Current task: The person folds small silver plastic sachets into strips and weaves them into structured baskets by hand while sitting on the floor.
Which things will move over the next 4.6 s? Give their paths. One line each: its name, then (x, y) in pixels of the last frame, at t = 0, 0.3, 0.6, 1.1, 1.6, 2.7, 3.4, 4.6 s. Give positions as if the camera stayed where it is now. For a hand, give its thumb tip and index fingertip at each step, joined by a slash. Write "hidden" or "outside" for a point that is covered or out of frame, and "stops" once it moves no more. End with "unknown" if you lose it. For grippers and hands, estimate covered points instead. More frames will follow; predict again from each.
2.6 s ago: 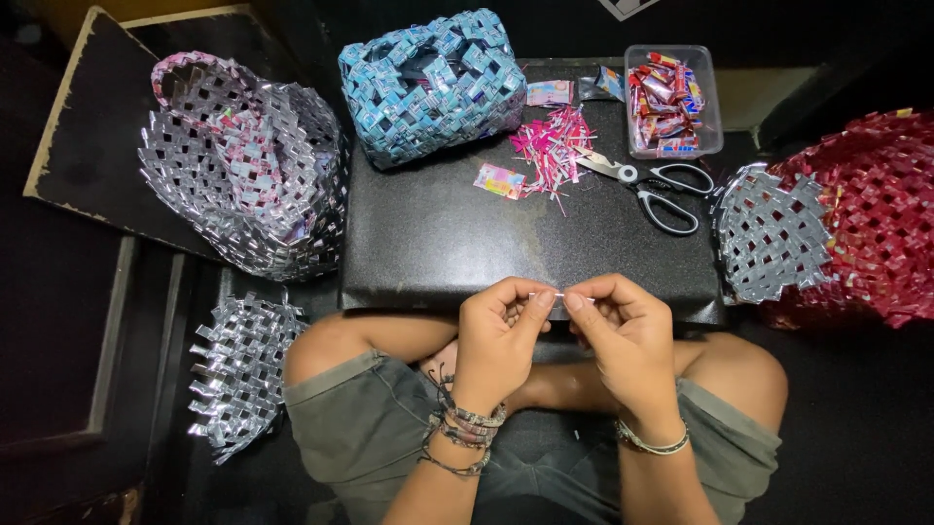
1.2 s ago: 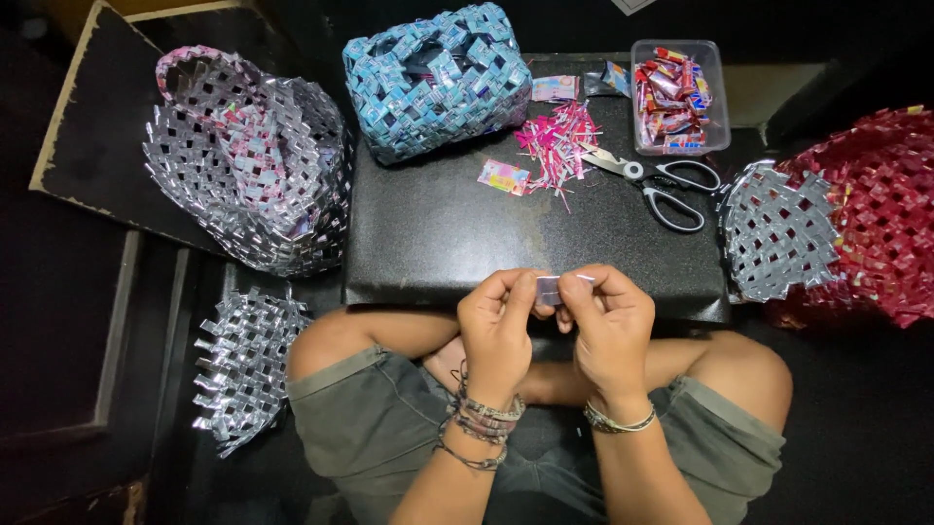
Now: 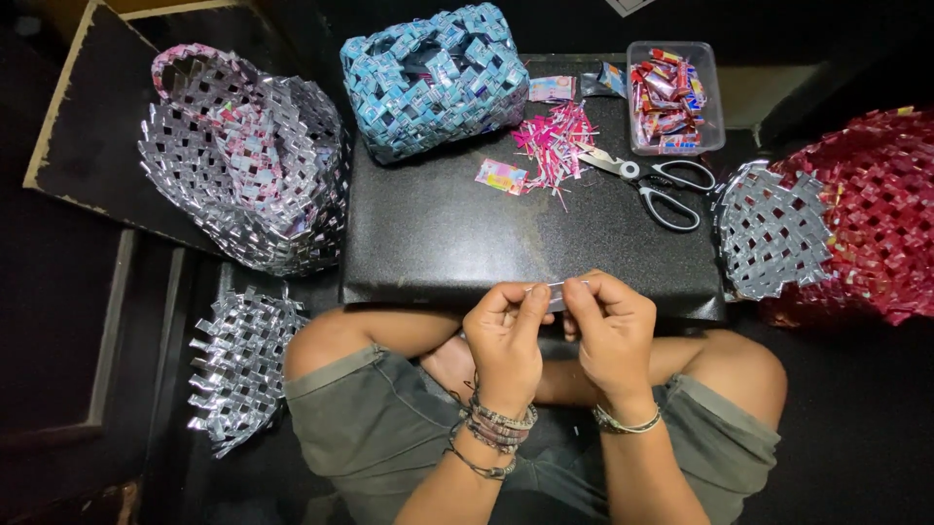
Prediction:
small silver plastic sachet: (555, 296) (553, 297) (558, 298) (551, 294) (541, 289) (539, 283) (527, 285) (520, 312)
left hand: (542, 287)/(544, 293) (520, 280)/(546, 301) (545, 281)/(551, 294) (536, 276)/(548, 287) (518, 266)/(524, 276) (521, 297)/(531, 285) (527, 293)/(533, 283) (521, 300)/(518, 295)
right hand: (570, 279)/(566, 316) (579, 273)/(559, 319) (581, 279)/(556, 316) (573, 276)/(557, 300) (544, 298)/(556, 251) (568, 287)/(569, 291) (555, 295)/(557, 297) (541, 319)/(544, 331)

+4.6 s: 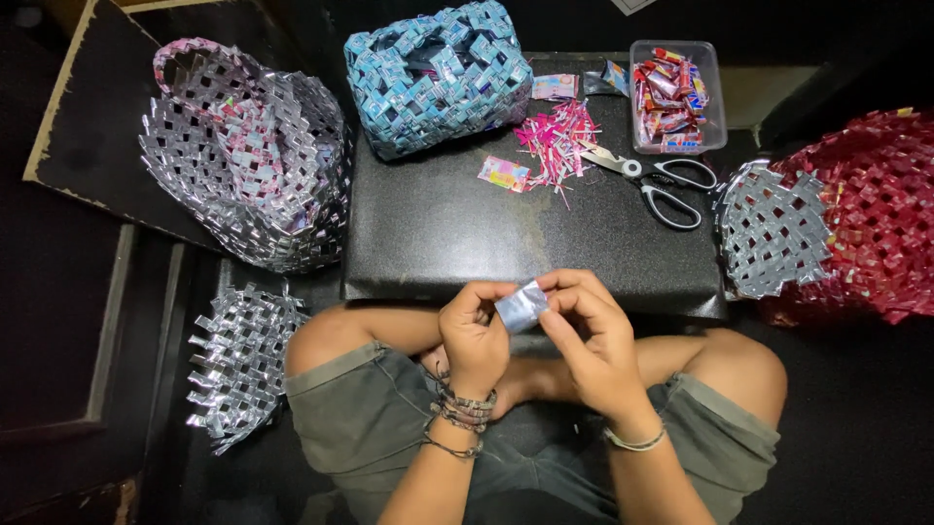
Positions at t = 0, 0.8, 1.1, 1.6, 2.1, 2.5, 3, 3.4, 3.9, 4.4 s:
small silver plastic sachet: (521, 306) (521, 328) (551, 326) (579, 336) (584, 345) (592, 363) (596, 406) (590, 368) (607, 321) (597, 315)
left hand: (522, 295)/(520, 290) (541, 343)/(519, 288) (520, 305)/(544, 290) (546, 319)/(562, 306) (584, 338)/(577, 314) (605, 359)/(587, 341) (573, 416)/(564, 388) (585, 382)/(552, 360) (588, 337)/(598, 327) (598, 345)/(594, 290)
right hand: (542, 313)/(545, 325) (527, 356)/(536, 347) (544, 353)/(565, 328) (595, 330)/(621, 309) (584, 344)/(606, 326) (590, 355)/(612, 352) (618, 437)/(626, 409) (615, 385)/(624, 393) (626, 338)/(622, 335) (634, 327)/(637, 333)

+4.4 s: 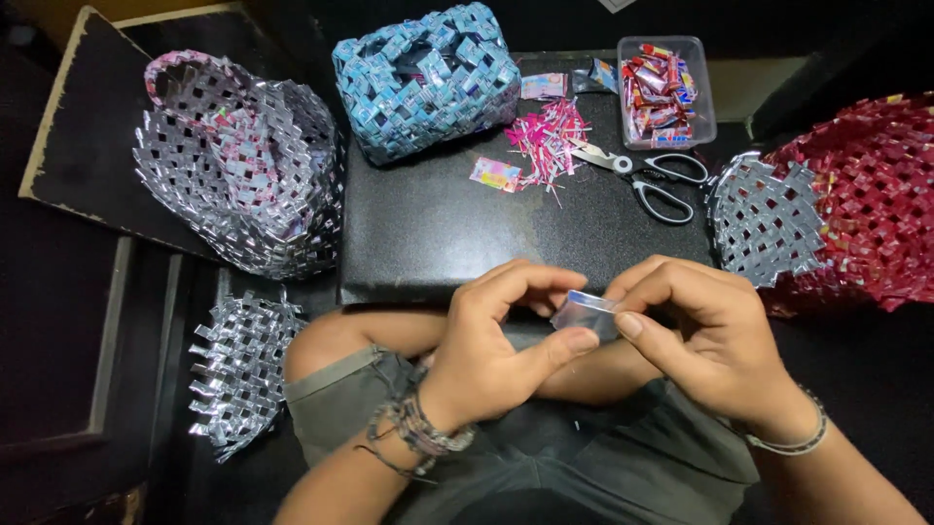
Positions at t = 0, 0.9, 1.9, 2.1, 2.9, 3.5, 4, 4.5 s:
small silver plastic sachet: (587, 314) (577, 294) (563, 294) (566, 294) (581, 288) (578, 296) (580, 304) (590, 311)
left hand: (587, 342)/(582, 289) (559, 280)/(576, 289) (548, 278)/(556, 286) (566, 290)/(566, 292) (575, 294)/(573, 283) (577, 305)/(574, 298) (558, 306)/(566, 292) (544, 318)/(566, 309)
right hand: (624, 324)/(627, 330) (596, 290)/(595, 292) (565, 295)/(569, 282) (567, 292)/(570, 291) (594, 302)/(604, 290) (579, 303)/(571, 289) (611, 304)/(598, 290) (630, 321)/(615, 314)

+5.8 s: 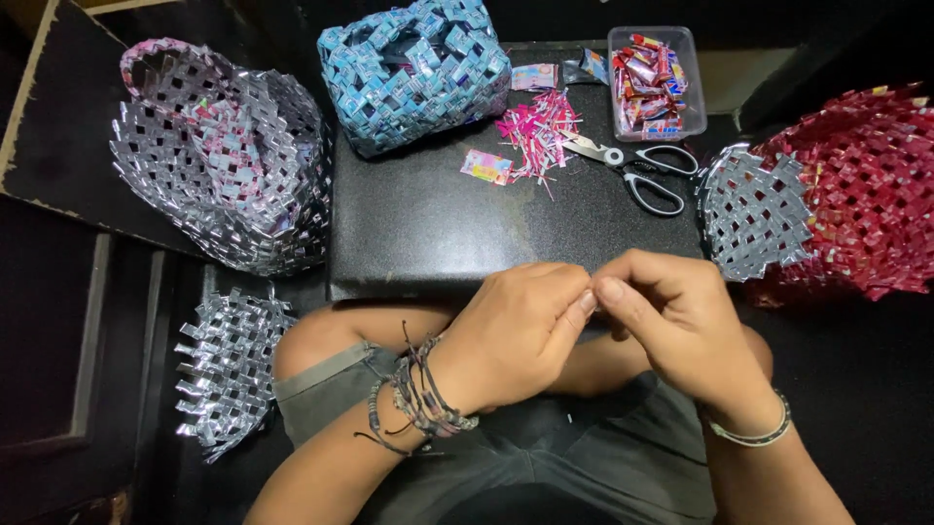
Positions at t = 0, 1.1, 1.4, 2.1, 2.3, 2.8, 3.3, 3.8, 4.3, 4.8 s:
small silver plastic sachet: hidden (599, 305) (609, 307) (594, 319) (596, 315) (589, 337) (607, 334) (607, 320) (598, 336) (598, 339)
left hand: (587, 304)/(570, 316) (572, 304)/(563, 341) (573, 311)/(566, 348) (579, 346)/(577, 370) (576, 338)/(578, 365) (567, 317)/(604, 367) (599, 359)/(601, 383) (590, 356)/(593, 379) (595, 363)/(598, 382) (590, 366)/(594, 385)
right hand: (604, 292)/(595, 309) (620, 280)/(631, 328) (645, 251)/(619, 324) (621, 289)/(610, 338) (613, 306)/(589, 326) (597, 314)/(599, 346) (621, 299)/(633, 355) (594, 328)/(600, 343) (609, 301)/(613, 347) (599, 319)/(603, 355)

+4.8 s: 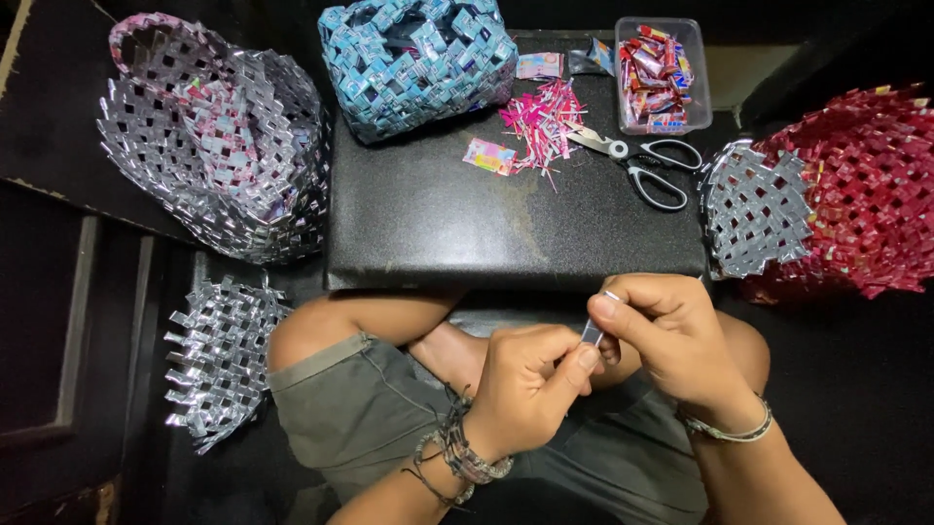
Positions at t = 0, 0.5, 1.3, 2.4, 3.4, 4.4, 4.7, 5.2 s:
small silver plastic sachet: (595, 327) (578, 335) (598, 325) (552, 293) (528, 290) (531, 290) (528, 295) (528, 316)
left hand: (588, 353)/(592, 372) (552, 339)/(576, 374) (597, 353)/(592, 390) (549, 314)/(558, 291) (526, 297)/(526, 303) (521, 292)/(525, 288) (516, 296)/(513, 267) (507, 299)/(511, 298)
right hand: (597, 306)/(600, 342) (593, 302)/(593, 334) (612, 296)/(610, 345) (577, 303)/(564, 283) (551, 305)/(552, 284) (541, 299)/(545, 315) (540, 304)/(541, 318) (518, 347)/(540, 336)

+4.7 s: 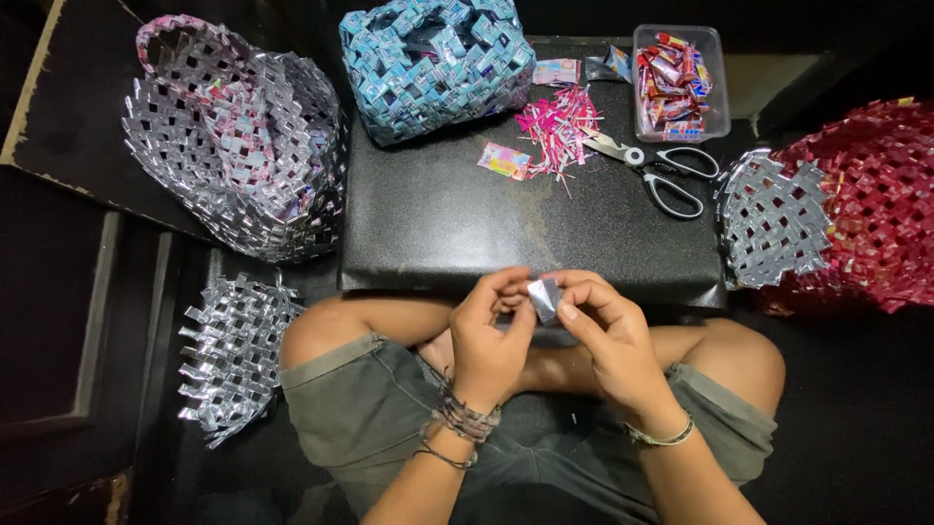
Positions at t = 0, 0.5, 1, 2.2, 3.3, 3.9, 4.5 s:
small silver plastic sachet: (544, 299) (544, 320) (590, 333) (632, 359) (589, 396) (603, 328) (592, 309)
left hand: (532, 300)/(530, 270) (524, 303)/(528, 302) (571, 336)/(556, 316) (635, 361)/(642, 332) (544, 409)/(542, 393) (563, 337)/(585, 308) (560, 314)/(563, 314)
right hand: (556, 309)/(556, 323) (533, 351)/(556, 341) (604, 334)/(643, 332) (651, 363)/(664, 354) (628, 423)/(622, 416) (643, 331)/(629, 343) (611, 329)/(595, 304)

